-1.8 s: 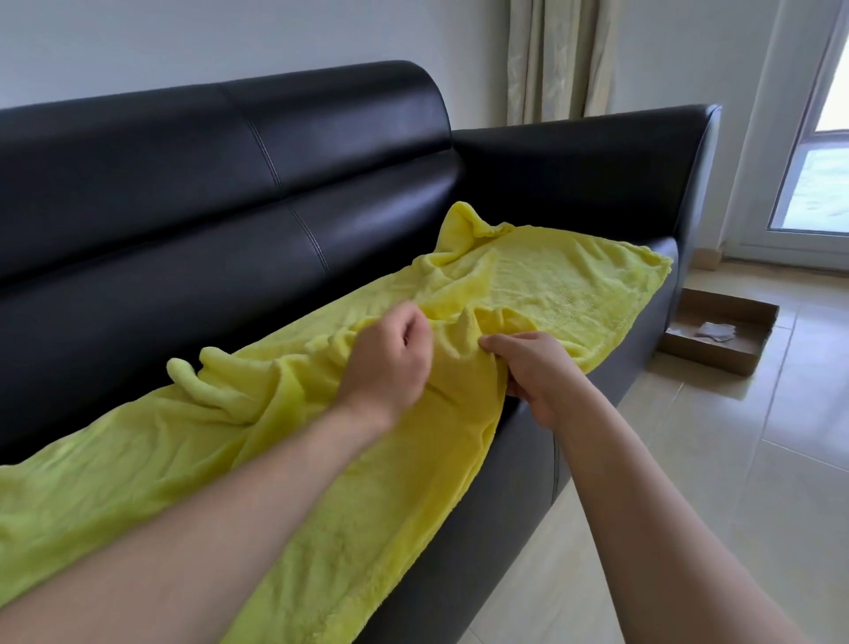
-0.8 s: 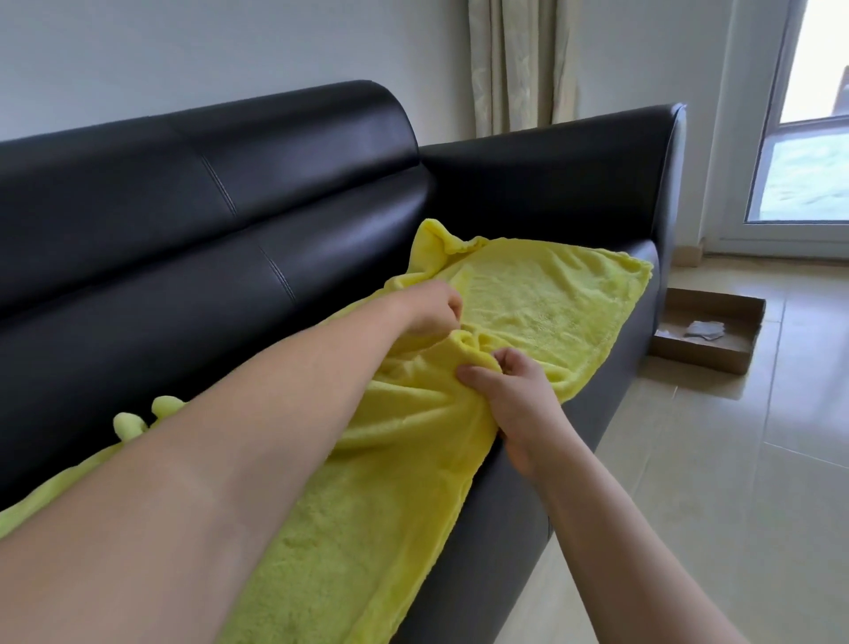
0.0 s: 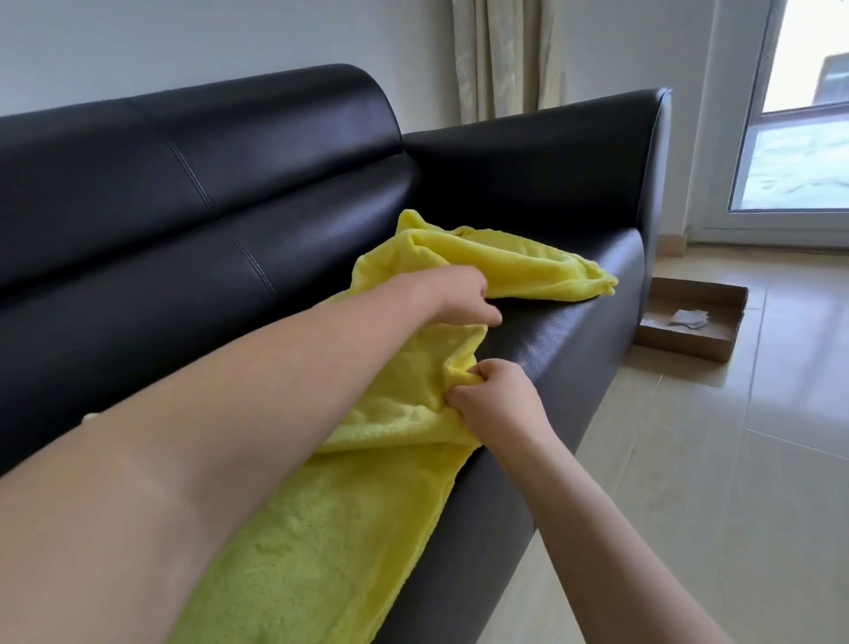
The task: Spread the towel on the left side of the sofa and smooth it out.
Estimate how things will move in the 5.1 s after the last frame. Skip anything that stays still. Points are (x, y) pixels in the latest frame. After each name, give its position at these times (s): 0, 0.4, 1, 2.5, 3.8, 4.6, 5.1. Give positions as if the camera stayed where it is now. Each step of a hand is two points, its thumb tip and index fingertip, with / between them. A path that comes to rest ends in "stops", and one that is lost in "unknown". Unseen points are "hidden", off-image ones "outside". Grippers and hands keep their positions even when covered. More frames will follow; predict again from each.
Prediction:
yellow towel: (371, 425) (372, 423) (370, 412) (402, 370) (374, 404) (390, 415) (373, 422)
left hand: (489, 315)/(469, 312) (448, 272)/(450, 284) (407, 315)/(411, 315) (467, 184)/(465, 177) (402, 288)/(392, 284) (474, 326)/(474, 329) (426, 318)/(425, 306)
right hand: (462, 399)/(461, 394) (457, 378)/(480, 401) (472, 355)/(470, 354) (482, 333)/(487, 325) (501, 306)/(502, 308) (510, 311)/(517, 302) (492, 292)/(505, 303)

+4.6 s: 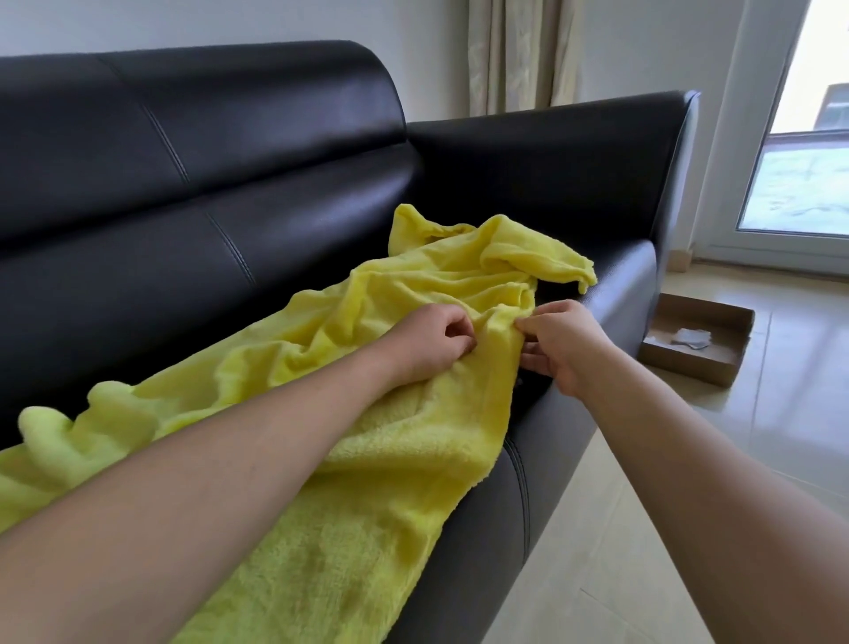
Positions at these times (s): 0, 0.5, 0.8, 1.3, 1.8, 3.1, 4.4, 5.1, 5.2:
yellow towel: (371, 432) (352, 437) (353, 437) (358, 435) (358, 436) outside outside outside outside
left hand: (473, 337)/(473, 340) (419, 324)/(419, 310) (418, 325)/(419, 310) (417, 326)/(419, 310) (418, 325)/(420, 311) outside outside outside outside
right hand: (515, 323)/(522, 313) (496, 301)/(508, 313) (498, 302)/(509, 323) (491, 309)/(500, 316) (514, 319)/(526, 296) (209, 395)/(225, 393) outside outside/(31, 503) outside/(58, 482)

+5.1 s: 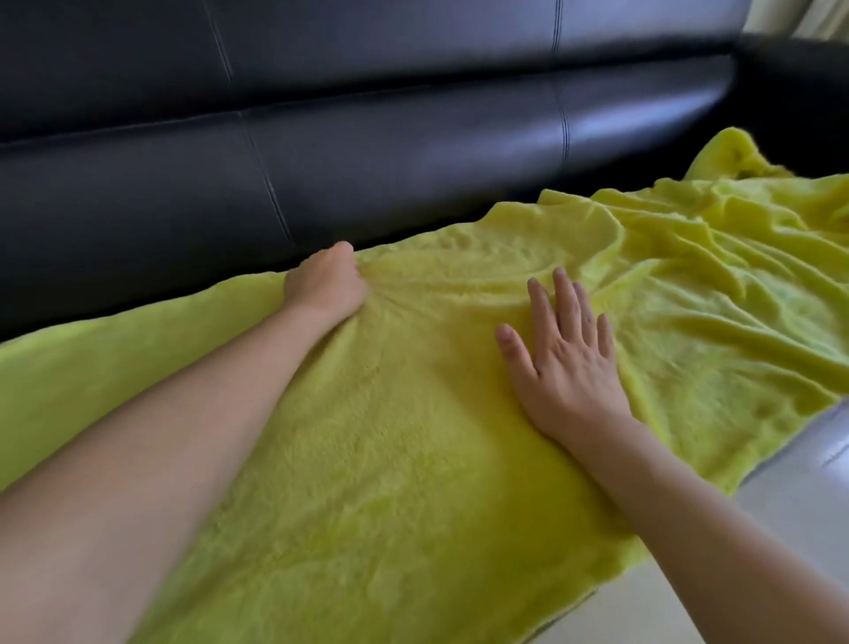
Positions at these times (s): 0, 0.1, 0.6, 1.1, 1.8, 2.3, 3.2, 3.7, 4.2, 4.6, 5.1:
yellow towel: (424, 398) (425, 391) (421, 385) (397, 397) (375, 395) (393, 376) (497, 362) (538, 360) (540, 361) (561, 355) (573, 377)
left hand: (347, 274)/(349, 274) (354, 238)/(354, 242) (364, 240)/(370, 242) (277, 265)/(277, 274) (300, 283)/(289, 275) (367, 249)/(363, 235) (525, 272)/(509, 245) (542, 252)/(521, 227) (469, 244)/(461, 234) (558, 235)/(533, 226) (644, 294)/(619, 257)
right hand: (503, 326)/(535, 277) (512, 317)/(551, 270) (487, 334)/(518, 287) (398, 324)/(419, 284) (418, 295)/(434, 264) (462, 271)/(483, 243) (600, 261)/(632, 226) (675, 291)/(708, 253) (649, 341)/(671, 297) (789, 364)/outside (796, 343)/(807, 349)

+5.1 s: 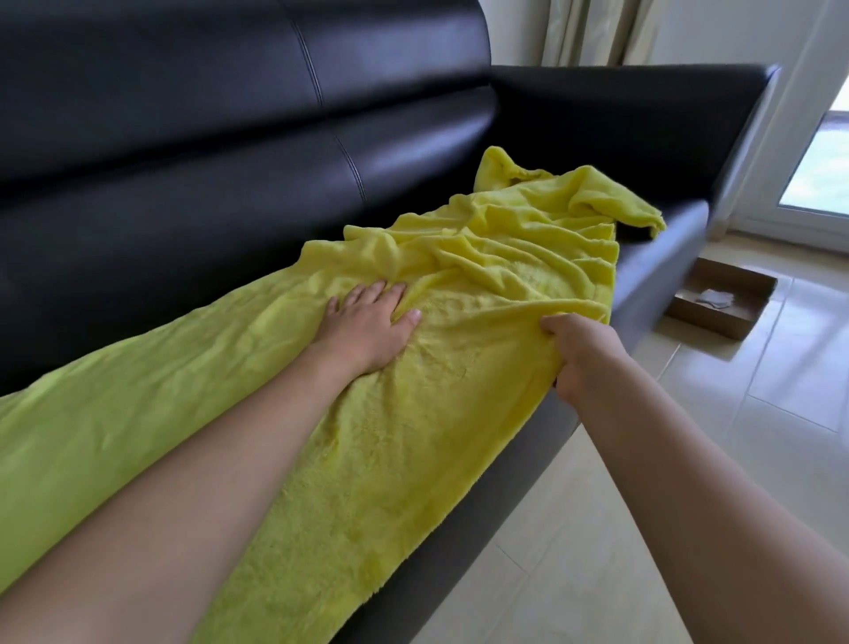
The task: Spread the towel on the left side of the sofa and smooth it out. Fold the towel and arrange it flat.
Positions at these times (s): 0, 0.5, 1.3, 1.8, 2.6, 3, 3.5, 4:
yellow towel: (378, 398) (387, 386) (422, 342) (496, 301) (540, 211) (439, 287) (334, 317) (385, 353)
left hand: (418, 308)/(401, 278) (412, 279)/(395, 254) (424, 209)/(419, 208) (489, 162)/(489, 173) (504, 29)/(504, 24) (351, 137)/(368, 146) (446, 298)/(450, 267) (348, 278)/(313, 294)
right hand: (530, 320)/(547, 322) (574, 312)/(610, 334) (521, 206)/(548, 194) (617, 155)/(630, 180) (657, 46)/(650, 16) (560, 173)/(547, 177) (520, 292)/(510, 297) (556, 302)/(576, 313)

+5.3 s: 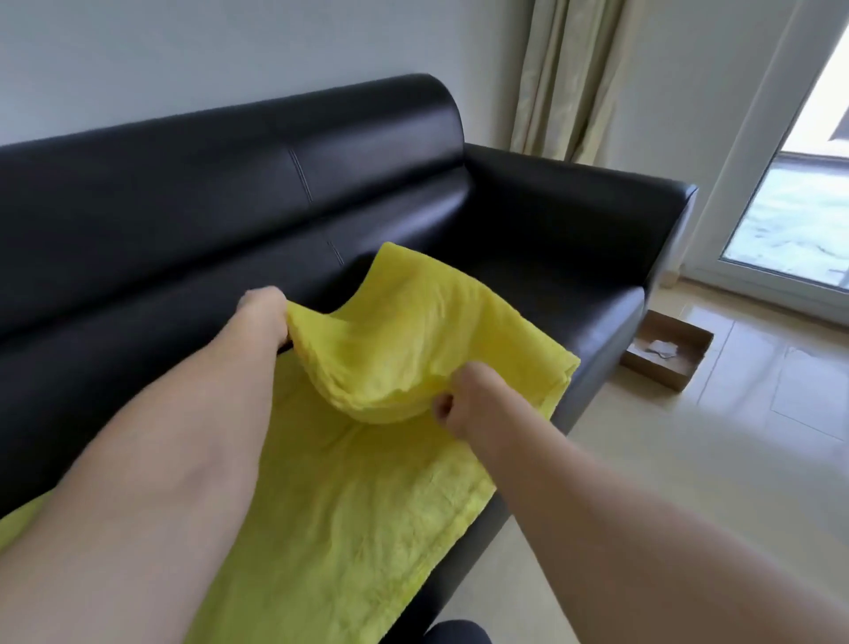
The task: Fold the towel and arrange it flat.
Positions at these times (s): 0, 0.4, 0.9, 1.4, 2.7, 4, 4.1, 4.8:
yellow towel: (352, 451) (325, 497) (354, 454) (357, 462) (328, 466) (300, 495) (294, 497) (275, 511)
left hand: (273, 293)/(273, 298) (230, 336)/(220, 336) (335, 287)/(303, 291) (368, 366)/(372, 377) (225, 325)/(236, 325) (275, 395)/(274, 399) (275, 388)/(273, 383) (253, 403)/(278, 392)
right hand: (457, 374)/(454, 368) (396, 444)/(385, 445) (501, 367)/(490, 374) (482, 362)/(484, 359) (492, 407)/(499, 404) (424, 533)/(452, 505) (431, 511)/(461, 482) (400, 475)/(400, 463)

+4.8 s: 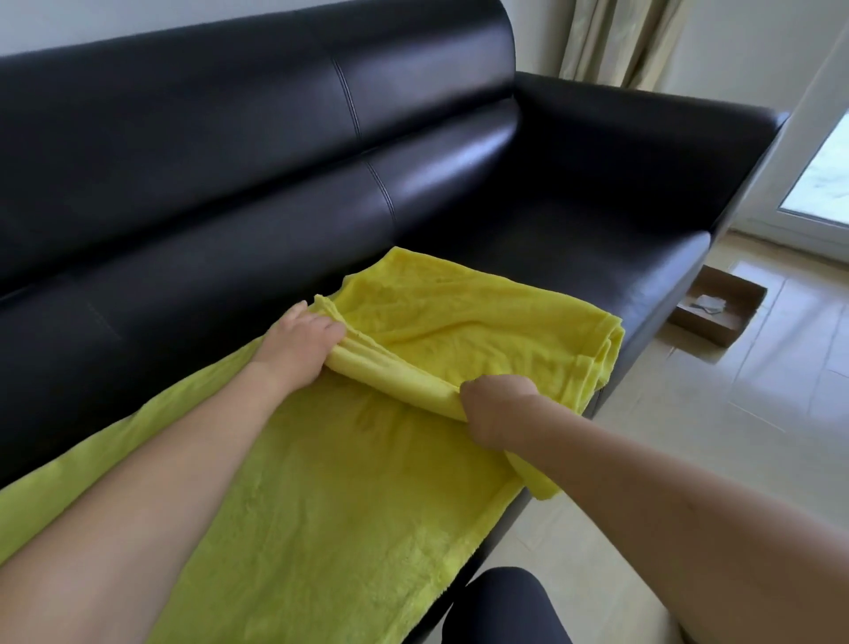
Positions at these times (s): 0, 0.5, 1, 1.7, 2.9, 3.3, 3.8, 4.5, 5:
yellow towel: (345, 445) (476, 320) (567, 258) (569, 273) (573, 259) (569, 265) stops
left hand: (314, 340)/(336, 330) (413, 148)/(415, 158) (526, 137)/(525, 139) (547, 184)/(522, 176) (538, 146)/(527, 149) (570, 191)/(547, 186) (547, 182)/(533, 176) (548, 182)/(530, 174) (530, 181)/(523, 179)
right hand: (473, 413)/(469, 402) (635, 241)/(627, 247) (681, 207)/(679, 211) (701, 200)/(713, 214) (719, 223)/(729, 219) (662, 226)/(672, 205) (616, 216)/(617, 196) (647, 215)/(651, 202) (638, 216)/(632, 204)

